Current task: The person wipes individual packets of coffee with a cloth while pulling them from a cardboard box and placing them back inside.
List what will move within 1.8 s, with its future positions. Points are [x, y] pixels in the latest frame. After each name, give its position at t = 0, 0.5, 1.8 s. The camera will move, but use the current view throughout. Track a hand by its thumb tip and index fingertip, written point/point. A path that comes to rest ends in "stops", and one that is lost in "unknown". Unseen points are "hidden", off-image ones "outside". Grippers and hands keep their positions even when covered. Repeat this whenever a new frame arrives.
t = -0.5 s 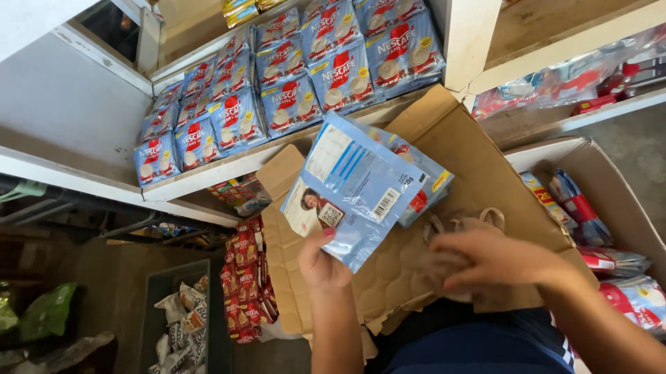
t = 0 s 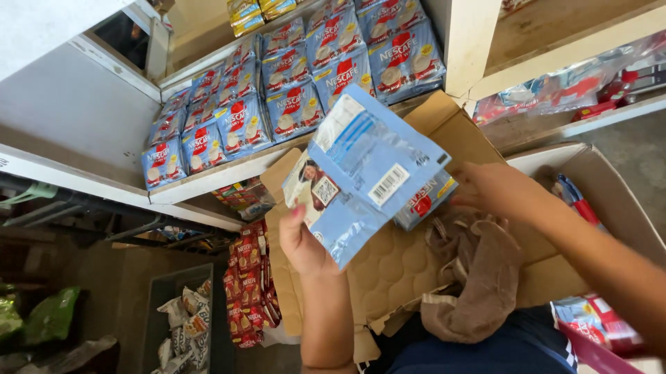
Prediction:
light blue Nescafe coffee packet: [361, 175] [335, 155] [349, 156]
light blue Nescafe coffee packet: [421, 195] [402, 180] [417, 169]
left hand: [298, 208]/[315, 162] [283, 184]/[311, 147] [306, 181]/[340, 152]
right hand: [453, 204]/[459, 178] [427, 186]/[437, 176] [506, 105]/[494, 105]

